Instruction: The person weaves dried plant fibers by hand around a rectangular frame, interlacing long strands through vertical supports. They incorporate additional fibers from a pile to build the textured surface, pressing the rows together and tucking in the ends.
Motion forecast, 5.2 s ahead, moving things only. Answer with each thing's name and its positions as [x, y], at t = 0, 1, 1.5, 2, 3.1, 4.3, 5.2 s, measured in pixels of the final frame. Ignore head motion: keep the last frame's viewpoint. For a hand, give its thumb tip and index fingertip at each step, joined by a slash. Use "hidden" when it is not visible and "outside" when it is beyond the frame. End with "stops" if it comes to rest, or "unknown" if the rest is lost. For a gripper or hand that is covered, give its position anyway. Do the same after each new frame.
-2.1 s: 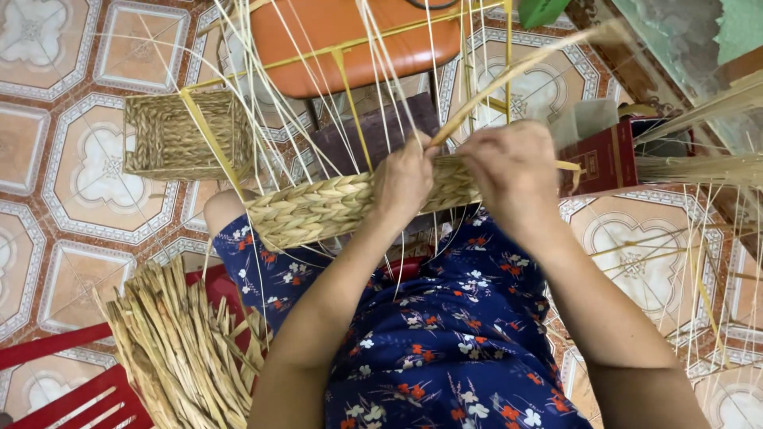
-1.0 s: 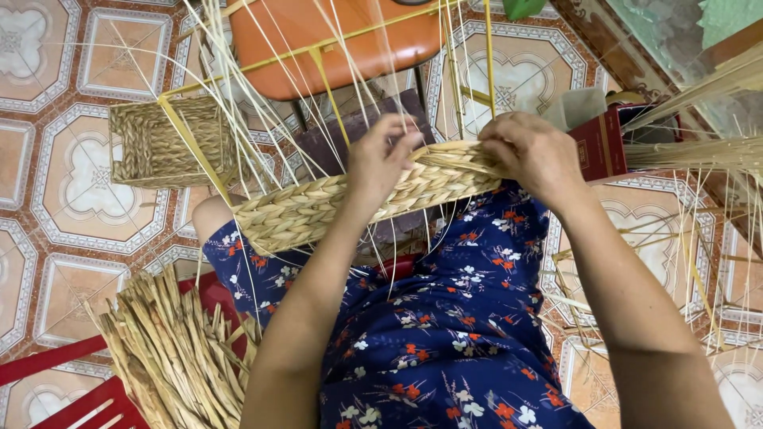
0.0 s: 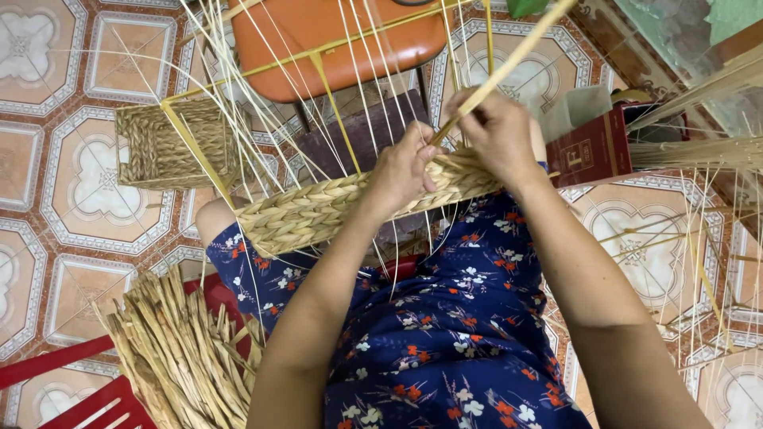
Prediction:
long dried fiber strand: [483, 170] [507, 141] [485, 150] [499, 75] [520, 183] [533, 69] [529, 181]
short dried fiber strand: [507, 68] [515, 179] [498, 151] [513, 127] [556, 100] [505, 180] [525, 141]
left hand: [432, 147]/[432, 147] [422, 122]/[425, 119] [463, 155]/[468, 154] [452, 149]/[451, 145] [455, 130]/[459, 141] [459, 135]/[462, 134] [439, 115]/[443, 115]
right hand: [457, 111]/[451, 104] [522, 138]/[535, 129] [509, 151]/[510, 150] [467, 134]/[462, 131] [515, 144]/[516, 142] [528, 95]/[516, 97] [552, 124]/[558, 124]

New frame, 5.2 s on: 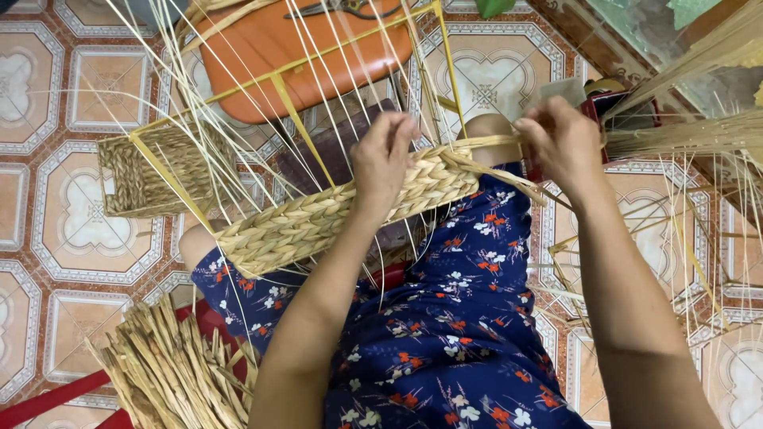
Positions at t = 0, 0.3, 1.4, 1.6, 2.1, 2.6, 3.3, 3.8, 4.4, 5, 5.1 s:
partly woven basket on yellow frame: [334, 205] [331, 209] [338, 209] [341, 207] [337, 213] [348, 199] [335, 207] [328, 209] [335, 206] [331, 241] [331, 241]
long dried fiber strand: [507, 179] [478, 153] [566, 165] [511, 219] stops
short dried fiber strand: [495, 141] [484, 150] [437, 109] [472, 114] [495, 111] [516, 105] stops
thin white reed: hidden hidden hidden hidden hidden hidden hidden hidden hidden [395, 252] [379, 249]
left hand: [409, 123]/[415, 122] [463, 154]/[459, 105] [452, 145]/[453, 142] [438, 125]/[448, 121] [383, 143]/[391, 124] [275, 239]/[278, 224] [285, 248]/[288, 238] [287, 252]/[291, 242] [314, 248]/[323, 238] [369, 192]/[386, 174] [320, 164]/[339, 145]
right hand: [522, 121]/[529, 120] [506, 150]/[505, 150] [458, 126]/[451, 103] [483, 116]/[479, 96] [511, 83]/[509, 89] [538, 137]/[539, 104] [650, 159]/[654, 142] [679, 121]/[670, 115] outside [457, 386]/[455, 378] [480, 367]/[478, 363]

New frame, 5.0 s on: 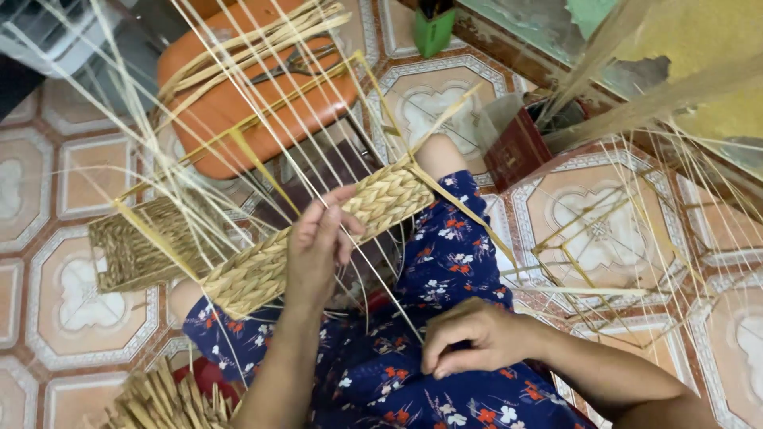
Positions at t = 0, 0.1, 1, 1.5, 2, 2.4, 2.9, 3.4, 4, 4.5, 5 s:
partly woven basket on yellow frame: [284, 243] [284, 243] [284, 243] [284, 243] [284, 243] [322, 208] [308, 215] [319, 223] [314, 222] stops
long dried fiber strand: [465, 210] [465, 210] [465, 210] [465, 210] [465, 210] [465, 210] [465, 210] [465, 210] [465, 210] [476, 198] [498, 137]
thin white reed: [364, 256] [349, 255] [416, 327] [405, 225] [357, 186] [544, 134] [520, 148] hidden hidden hidden hidden
left hand: [334, 206]/[349, 189] [286, 186]/[302, 169] [385, 244]/[399, 229] [338, 186]/[356, 191] [273, 175]/[293, 174] [330, 173]/[329, 158] [363, 164]/[372, 159] [414, 140]/[441, 110] [427, 151]/[424, 110] [424, 149]/[421, 144] [411, 142]/[413, 138]
right hand: [438, 374]/[435, 367] [459, 354]/[458, 351] [386, 166]/[376, 158] [412, 166]/[395, 154] [434, 190]/[430, 189] [601, 129]/[594, 136] [562, 131]/[558, 136] [430, 148]/[429, 154] [433, 135]/[430, 140] [436, 174]/[439, 168] [419, 135]/[423, 133]

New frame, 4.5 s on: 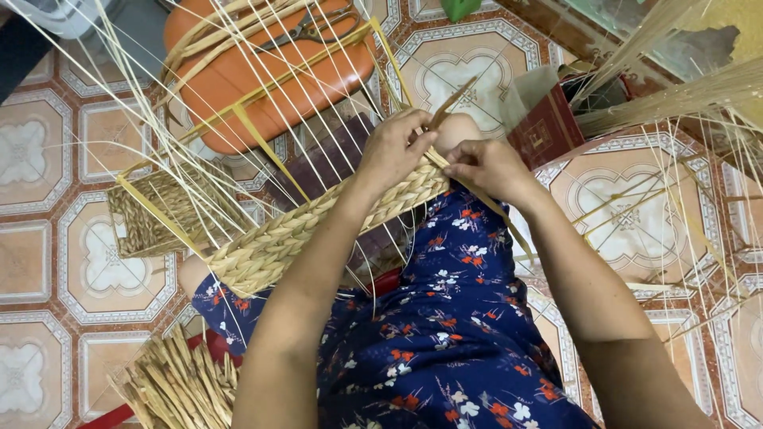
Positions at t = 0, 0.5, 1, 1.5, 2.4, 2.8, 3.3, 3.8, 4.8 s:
long dried fiber strand: [491, 205] [524, 137] [469, 115] [459, 125] [403, 204] [366, 212] [335, 304] [353, 314] [308, 268]
short dried fiber strand: [448, 104] [476, 108] [513, 101] [508, 119] [404, 147] [401, 144] [407, 132] [396, 130] [388, 152]
left hand: [437, 138]/[434, 132] [423, 130]/[426, 126] [411, 115]/[405, 121] [417, 150]/[406, 145] [405, 220]/[412, 217] [367, 229]/[376, 255] [396, 179]/[406, 164] [429, 141]/[428, 133] [365, 152]/[376, 153]
right hand: [448, 165]/[452, 159] [432, 121]/[437, 119] [442, 148]/[436, 142] [448, 139]/[443, 124] [424, 149]/[421, 138] [424, 146]/[417, 136] [427, 141]/[426, 132] [423, 131]/[421, 133] [412, 147]/[405, 133]

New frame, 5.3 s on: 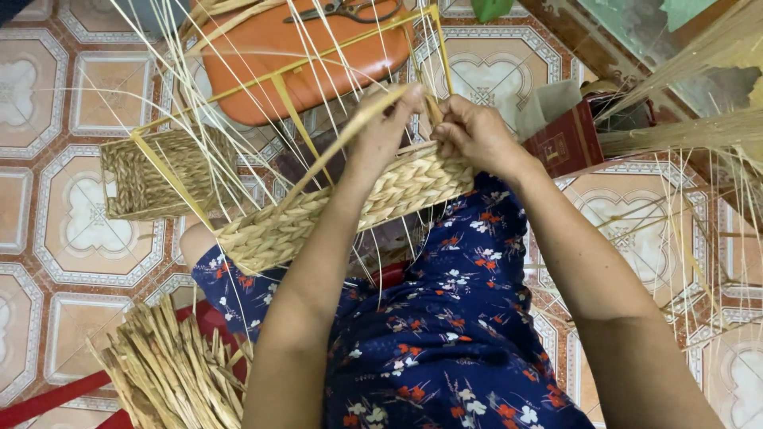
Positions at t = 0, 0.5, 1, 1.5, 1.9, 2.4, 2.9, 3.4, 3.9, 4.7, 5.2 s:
partly woven basket on yellow frame: [327, 203] [323, 205] [328, 206] [324, 208] [330, 204] [318, 213] [362, 185] [364, 188] [366, 191] [349, 194] [338, 209]
long dried fiber strand: [346, 133] [325, 83] [278, 130] [254, 183] [293, 229] [292, 234] [323, 225] stops
short dried fiber strand: [432, 110] [404, 150] hidden hidden hidden hidden hidden hidden hidden hidden hidden
left hand: [414, 95]/[418, 100] [396, 156]/[380, 132] [394, 161]/[397, 150] [406, 137]/[402, 124] [416, 147]/[412, 131] [387, 170]/[378, 165] [101, 325]/[98, 318] [176, 341]/[180, 350] [113, 358]/[117, 359] unknown
right hand: [435, 126]/[436, 125] [425, 139]/[424, 135] [433, 116]/[431, 114] [418, 136]/[420, 130] [415, 142]/[410, 137] [424, 130]/[423, 124] [494, 140]/[490, 142] [480, 152]/[470, 152] [482, 147]/[477, 156] [473, 144]/[468, 146] [465, 150]/[456, 146]

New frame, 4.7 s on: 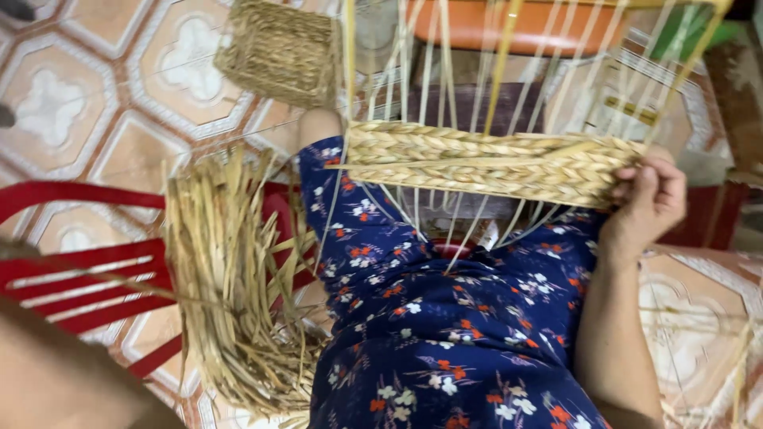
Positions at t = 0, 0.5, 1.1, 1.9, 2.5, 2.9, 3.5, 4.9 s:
partly woven basket on yellow frame: [486, 153] [484, 159] [475, 154] [472, 155] [474, 154] [500, 153] [464, 150] [452, 151]
long dried fiber strand: [465, 163] [465, 163] [425, 175] [411, 171] [401, 193] [523, 138] hidden [403, 166]
greenish-tan dried fiber strand: hidden [205, 183] [397, 189] [404, 191] [426, 187] [494, 152] outside [393, 173]
right hand: [652, 166]/[645, 166] [652, 166]/[647, 158] [625, 137]/[630, 125] [605, 164]/[609, 162] [600, 122]/[609, 125] [580, 146]/[582, 132] [594, 126]/[593, 126] [557, 143]/[558, 136]

